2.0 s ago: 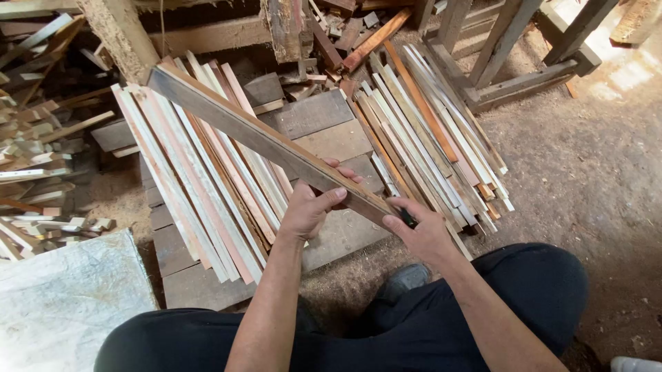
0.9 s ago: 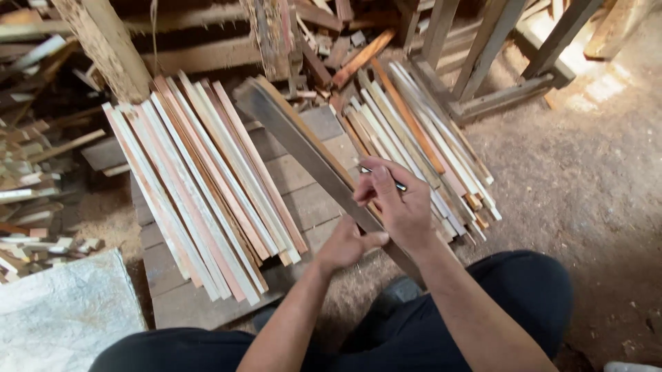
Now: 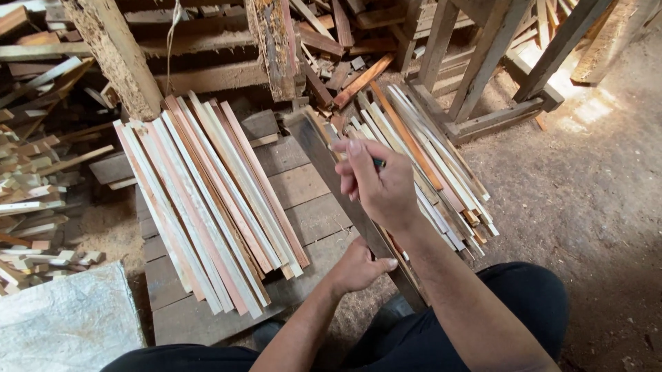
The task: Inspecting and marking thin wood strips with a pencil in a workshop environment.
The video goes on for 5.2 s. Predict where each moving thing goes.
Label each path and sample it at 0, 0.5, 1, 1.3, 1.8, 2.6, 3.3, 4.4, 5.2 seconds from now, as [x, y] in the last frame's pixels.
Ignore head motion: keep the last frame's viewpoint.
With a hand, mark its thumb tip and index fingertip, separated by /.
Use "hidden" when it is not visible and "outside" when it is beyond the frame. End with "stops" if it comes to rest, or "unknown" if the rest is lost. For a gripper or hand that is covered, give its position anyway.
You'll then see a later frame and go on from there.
grey-brown wooden template strip: [357, 212] [321, 205] [304, 219] [267, 219] [233, 233] [332, 220] [331, 209] [340, 214] [319, 199]
dark green pencil: [372, 161] [372, 217] [374, 245] [329, 244] [257, 231] [348, 246] [416, 223] hidden [365, 257]
tan wood strip: [368, 205] [327, 197] [344, 219] [298, 208] [220, 177] [240, 183] stops
tan wood strip: hidden hidden hidden hidden hidden hidden [394, 190] [326, 218] [293, 189]
left hand: [392, 267]/[395, 249] [349, 222]/[342, 194] [312, 215]/[308, 211] [266, 203]/[275, 209] [223, 214]/[231, 219] [336, 241]/[334, 235] [346, 232]/[335, 228] [331, 207]/[332, 211] [292, 190]/[311, 196]
right hand: [355, 140]/[333, 149] [385, 217]/[377, 214] [357, 244]/[366, 246] [311, 247]/[318, 240] [249, 233]/[252, 222] [339, 246]/[349, 243] [416, 227]/[418, 224] [351, 227]/[352, 245] [347, 260]/[348, 255]

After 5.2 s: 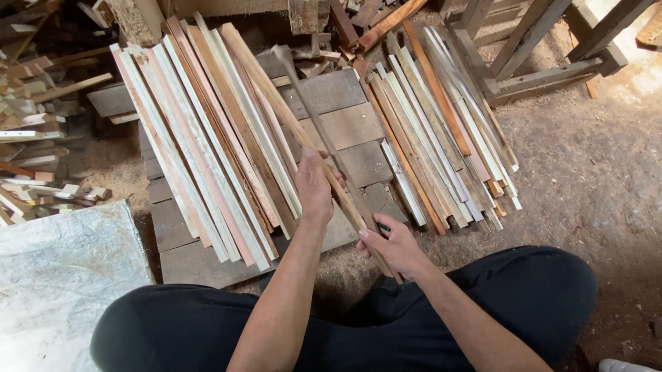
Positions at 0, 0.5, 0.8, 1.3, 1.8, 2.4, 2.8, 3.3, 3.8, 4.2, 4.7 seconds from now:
grey-brown wooden template strip: [336, 160] [335, 111] [332, 113] [302, 134] [292, 138] [291, 135] [282, 139] [254, 143] [269, 133] [269, 138] [307, 145]
dark green pencil: [382, 227] [407, 215] [406, 216] [401, 199] [400, 203] [399, 202] [434, 193] [436, 201] [394, 190] [441, 202] [413, 210]
tan wood strip: [308, 147] [303, 131] [295, 120] [308, 131] [298, 131] [297, 127] [289, 126] [261, 131] [277, 120] [276, 127] [313, 135]
left hand: [308, 148]/[327, 156] [359, 183]/[357, 159] [365, 180]/[356, 166] [374, 187]/[364, 168] [366, 188]/[356, 166] [362, 188]/[352, 163] [354, 182]/[343, 155] [333, 173]/[317, 147] [377, 200]/[366, 168] [357, 185]/[342, 158] [360, 181]/[349, 150]
right hand: [362, 230]/[362, 222] [379, 215]/[395, 192] [386, 215]/[396, 190] [382, 215]/[386, 193] [383, 218]/[383, 198] [381, 218]/[383, 195] [440, 183]/[421, 178] [426, 194]/[416, 198] [382, 177]/[371, 192] [428, 188]/[414, 187] [394, 205]/[399, 193]

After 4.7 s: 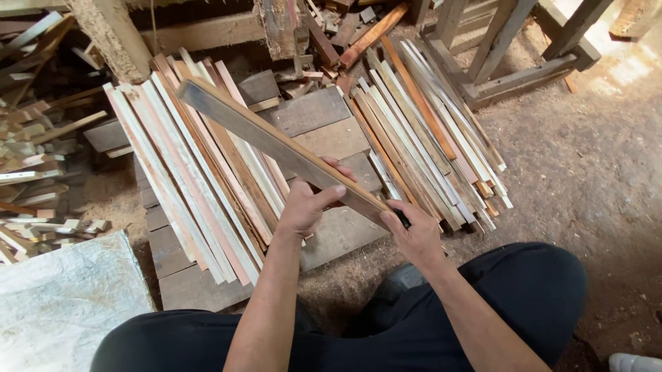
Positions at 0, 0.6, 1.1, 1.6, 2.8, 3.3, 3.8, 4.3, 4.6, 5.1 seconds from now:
grey-brown wooden template strip: [295, 160] [338, 171] [342, 188] [321, 180] [363, 160] [375, 145] [329, 127] [299, 148] [304, 157] [275, 154]
dark green pencil: [401, 217] [358, 146] [356, 154] [370, 179] [412, 216] [409, 206] [397, 219] [389, 222] [392, 223] [429, 215]
tan wood strip: [300, 151] [346, 158] [350, 175] [324, 161] [285, 167] [295, 159] [291, 148] [304, 139] [309, 148] [280, 144]
left hand: [346, 192]/[334, 163] [400, 233]/[402, 216] [395, 237]/[400, 221] [382, 226]/[380, 215] [268, 160]/[272, 151] [314, 178]/[305, 156] [328, 188]/[323, 163] [358, 199]/[352, 177] [354, 196]/[346, 173] [329, 185]/[320, 161]
right hand: [382, 213]/[388, 201] [350, 142]/[332, 133] [341, 148]/[323, 142] [356, 175]/[342, 173] [390, 222]/[391, 211] [380, 221]/[396, 201] [374, 228]/[388, 204] [373, 230]/[375, 209] [379, 232]/[380, 214] [414, 198]/[405, 188]

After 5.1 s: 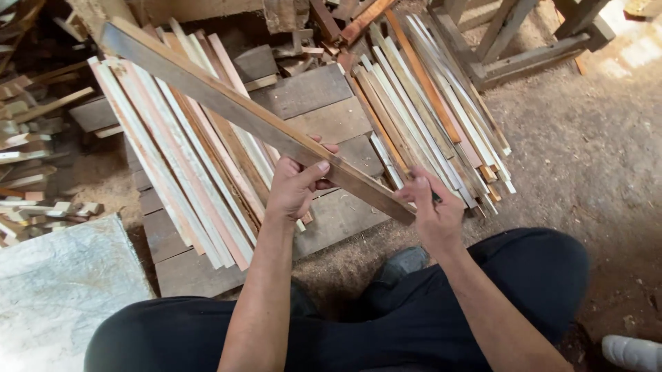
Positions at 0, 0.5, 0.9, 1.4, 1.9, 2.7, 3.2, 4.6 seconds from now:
grey-brown wooden template strip: [269, 132] [233, 130] [261, 116] [260, 124] [304, 143] [358, 173] [294, 145] [340, 146]
dark green pencil: [432, 194] [424, 189] [401, 177] [398, 180] [399, 199] [373, 122] [402, 200] [299, 202]
tan wood strip: [274, 121] [237, 118] [266, 102] [265, 110] [309, 129] [367, 159] [300, 136] [245, 145]
left hand: [327, 164]/[317, 139] [304, 154]/[290, 129] [357, 175]/[348, 153] [352, 177]/[340, 148] [338, 159]/[332, 142] [387, 208]/[381, 190] [325, 161]/[310, 150] [271, 168]/[267, 165]
right hand: [417, 177]/[407, 166] [413, 179]/[403, 189] [383, 161]/[370, 175] [384, 173]/[372, 182] [380, 204]/[382, 199] [358, 102]/[338, 110] [373, 226]/[391, 188] [284, 207]/[279, 190]

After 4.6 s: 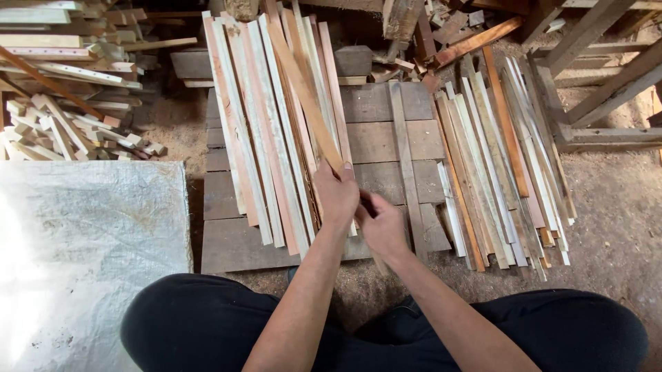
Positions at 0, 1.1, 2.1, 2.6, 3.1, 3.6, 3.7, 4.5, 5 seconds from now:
grey-brown wooden template strip: [407, 170] [407, 170] [407, 170] [407, 170] [407, 170] [409, 188] [418, 178] [477, 103] [429, 116]
dark green pencil: [367, 207] [458, 212] [527, 219] [506, 237] [441, 243] [425, 237] [437, 237] [484, 245] [463, 246]
pale cream wood strip: hidden hidden [526, 171] [509, 174] [414, 166] [409, 167] [409, 169] [422, 161] [432, 173]
left hand: [349, 165]/[344, 161] [441, 221]/[445, 230] [461, 217]/[454, 205] [467, 209]/[458, 204] [414, 177]/[411, 172] [406, 187]/[409, 178] [410, 193]/[410, 179] [429, 167]/[429, 167] [439, 203]/[440, 185]
right hand: [352, 206]/[351, 189] [457, 202]/[448, 209] [519, 218]/[525, 213] [480, 237]/[484, 239] [424, 241]/[424, 244] [408, 238]/[423, 239] [421, 238]/[428, 239] [463, 235]/[479, 224] [444, 241]/[461, 223]

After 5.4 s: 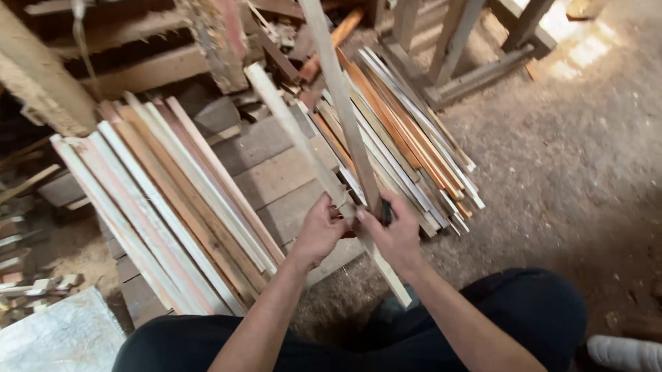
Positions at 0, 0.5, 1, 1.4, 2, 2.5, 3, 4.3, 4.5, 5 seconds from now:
grey-brown wooden template strip: [346, 109] [373, 111] [405, 108] [333, 138] [309, 172] [296, 160] [230, 145] [236, 129] [243, 126] [238, 130]
dark green pencil: [386, 212] [406, 195] [432, 196] [419, 246] [403, 260] [398, 255] [394, 223] [398, 209] [379, 200] [402, 215]
pale cream wood strip: [329, 186] [348, 182] [331, 168] [300, 172] [316, 163] [300, 154] [234, 136] [243, 116] [250, 113] [245, 117]
left hand: [354, 222]/[350, 196] [364, 218]/[352, 208] [355, 204]/[345, 192] [347, 201]/[344, 187] [360, 217]/[361, 196] [347, 202]/[347, 186] [322, 198]/[317, 176] [366, 211]/[360, 189] [367, 230]/[365, 210] [369, 219]/[363, 192]
right hand: [355, 214]/[375, 194] [380, 200]/[401, 180] [410, 199]/[425, 179] [401, 245]/[406, 221] [391, 258]/[397, 232] [384, 252]/[392, 225] [370, 218]/[368, 210] [386, 197]/[371, 198] [361, 188]/[350, 196] [375, 220]/[388, 195]

